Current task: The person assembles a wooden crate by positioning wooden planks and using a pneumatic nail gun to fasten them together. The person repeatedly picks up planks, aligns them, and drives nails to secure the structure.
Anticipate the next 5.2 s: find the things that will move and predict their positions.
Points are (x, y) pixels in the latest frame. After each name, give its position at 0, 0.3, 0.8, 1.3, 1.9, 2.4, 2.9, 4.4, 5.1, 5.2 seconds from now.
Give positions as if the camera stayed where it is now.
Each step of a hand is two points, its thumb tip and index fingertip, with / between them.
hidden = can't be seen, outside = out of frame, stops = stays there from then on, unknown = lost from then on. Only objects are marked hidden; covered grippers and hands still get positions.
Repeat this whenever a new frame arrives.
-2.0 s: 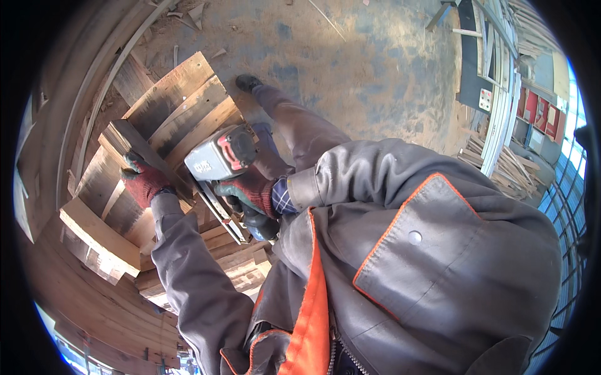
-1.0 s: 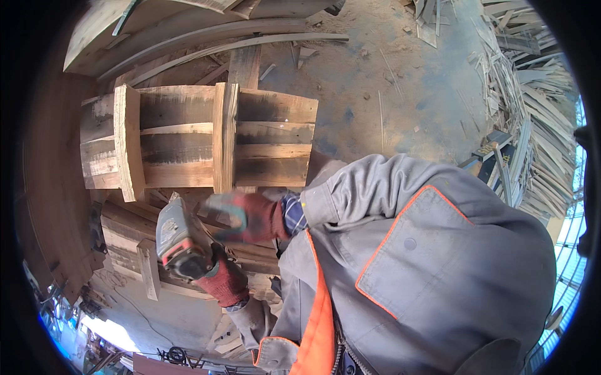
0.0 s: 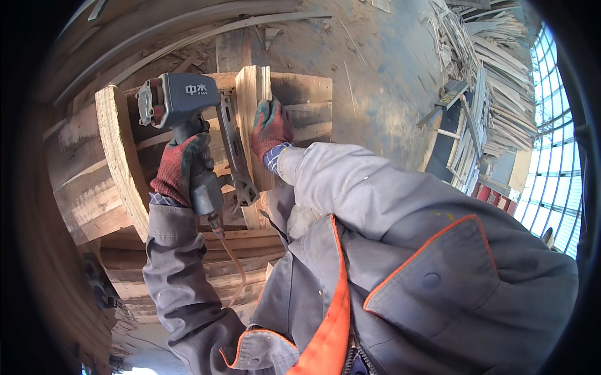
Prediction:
gray pneumatic nail gun: (191, 122) (193, 122) (190, 127) (194, 148) (187, 161) (201, 180) (200, 184) (204, 224) (283, 216) (291, 206)
left hand: (203, 136)/(206, 134) (203, 136)/(208, 134) (202, 142)/(206, 140) (208, 161)/(212, 160) (200, 175)/(206, 172) (212, 191)/(218, 185) (211, 198)/(221, 191) (225, 234)/(224, 232) (313, 229)/(275, 236) (323, 220)/(285, 228)

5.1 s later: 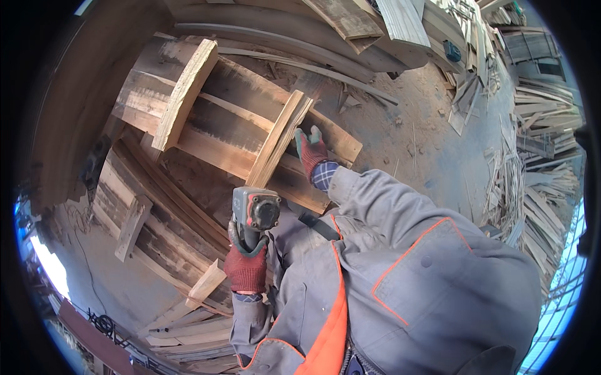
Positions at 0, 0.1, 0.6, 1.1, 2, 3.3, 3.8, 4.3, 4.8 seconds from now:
gray pneumatic nail gun: (254, 217) (265, 215) (305, 187) (279, 158) (246, 120) stops
thick pale wooden block: (186, 94) (186, 94) (186, 94) (186, 94) (186, 94) (195, 100) (200, 97) stops
left hand: (266, 240)/(235, 222) (279, 241)/(246, 223) (308, 227)/(292, 205) (280, 188)/(259, 170) (189, 150)/(171, 158) (186, 140)/(178, 152) (197, 136)/(181, 147) (189, 135)/(179, 148) (185, 145)/(177, 154)
right hand: (301, 134)/(308, 127) (313, 144)/(316, 136) (320, 231)/(310, 217) (280, 190)/(267, 168) (260, 109)/(265, 110) (233, 53)/(238, 51) (240, 51)/(242, 46) (236, 49)/(239, 43) (253, 46)/(245, 50)

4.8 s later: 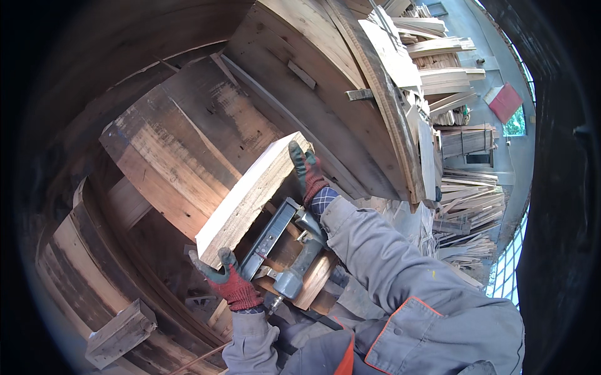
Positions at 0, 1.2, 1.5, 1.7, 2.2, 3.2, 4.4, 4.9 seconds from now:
gray pneumatic nail gun: (299, 246) (299, 246) (292, 237) (287, 237) (317, 223) (282, 223) (270, 243) (275, 241)
thick pale wooden block: (252, 197) (266, 173) (242, 166) (243, 165) (237, 165) (201, 176) (225, 183) (238, 182)
left hand: (219, 250)/(193, 251) (249, 193)/(232, 162) (238, 181)/(223, 152) (244, 179)/(224, 154) (240, 185)/(219, 158) (221, 190)/(194, 168) (239, 202)/(217, 176) (246, 202)/(224, 176)
right hand: (305, 147)/(291, 145) (320, 258)/(316, 250) (287, 241)/(285, 249) (281, 239)/(278, 244) (315, 227)/(309, 235) (296, 228)/(280, 219) (278, 246)/(266, 241) (285, 246)/(279, 242)

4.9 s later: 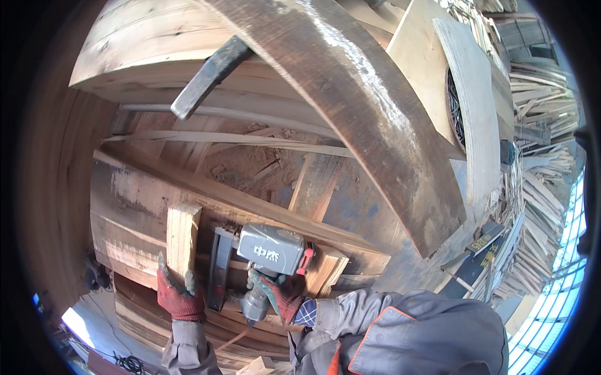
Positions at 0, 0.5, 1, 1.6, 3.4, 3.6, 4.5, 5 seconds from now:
thick pale wooden block: (182, 246) (189, 250) (206, 227) (202, 254) (216, 227) (198, 249) stops
left hand: (189, 270)/(161, 258) (201, 258)/(167, 241) (216, 328)/(187, 323) (211, 297)/(199, 290) (205, 322)/(174, 318) (219, 292)/(172, 279) (205, 283)/(177, 270) (201, 279)/(176, 269)
right hand: (261, 277)/(264, 265) (218, 246)/(225, 193) (186, 201)/(197, 190) (199, 194)/(211, 178) (224, 180)/(221, 176) (219, 189)/(214, 180) (210, 215)/(202, 197) (211, 217)/(200, 197)

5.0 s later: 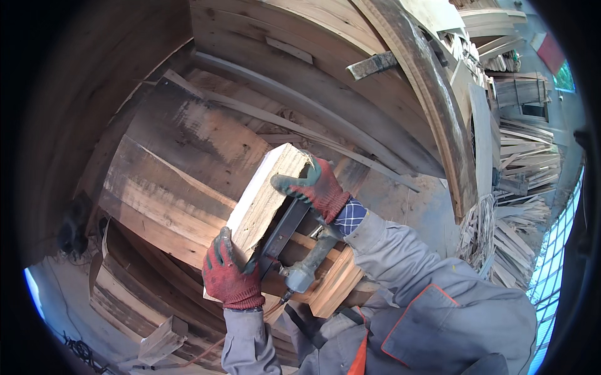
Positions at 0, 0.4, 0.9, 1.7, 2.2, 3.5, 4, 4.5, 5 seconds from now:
gray pneumatic nail gun: (310, 248) (310, 248) (310, 248) (299, 253) (309, 235) (317, 230) (311, 259) (297, 258) (304, 268)
thick pale wooden block: (259, 206) (269, 210) (239, 197) (229, 206) (246, 203) (256, 201) (254, 200) (257, 198) (253, 200)
left hand: (249, 249)/(226, 230) (247, 244)/(219, 228) (217, 242)/(183, 232) (213, 244)/(181, 235) (229, 241)/(191, 235) (234, 240)/(196, 231) (235, 235)/(193, 225) (238, 233)/(194, 224) (236, 231)/(191, 220)
right hand: (287, 180)/(281, 158) (278, 176)/(280, 151) (322, 301)/(329, 270) (300, 266)/(290, 254) (294, 255)/(287, 245) (299, 241)/(295, 236) (292, 273)/(287, 262) (278, 274)/(273, 261) (281, 280)/(278, 269)

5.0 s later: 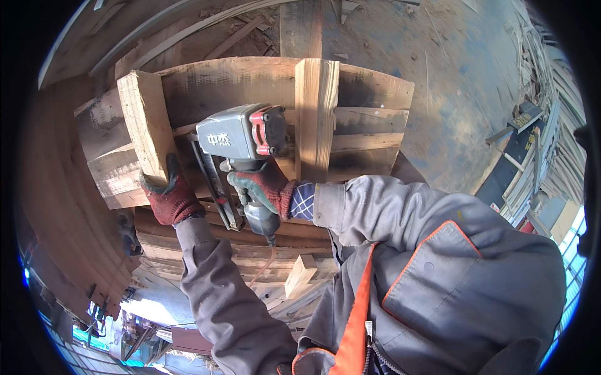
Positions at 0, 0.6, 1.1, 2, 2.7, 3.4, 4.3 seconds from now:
gray pneumatic nail gun: (241, 156) (231, 177) (232, 177) (237, 201) (270, 201) (237, 283) (97, 239)
thick pale wooden block: (148, 131) (151, 137) (154, 136) (154, 139) (154, 141) (136, 215) (175, 138)
left hand: (173, 157)/(145, 174) (151, 179)/(143, 166) (152, 175)/(145, 162) (152, 171)/(146, 162) (155, 167)/(140, 163) (277, 281)/(251, 281) (119, 255)/(120, 245)
right hand: (228, 179)/(223, 168) (225, 200)/(219, 190) (223, 198)/(222, 192) (231, 224)/(231, 207) (264, 228)/(261, 217) (276, 313)/(247, 307) (175, 121)/(182, 101)

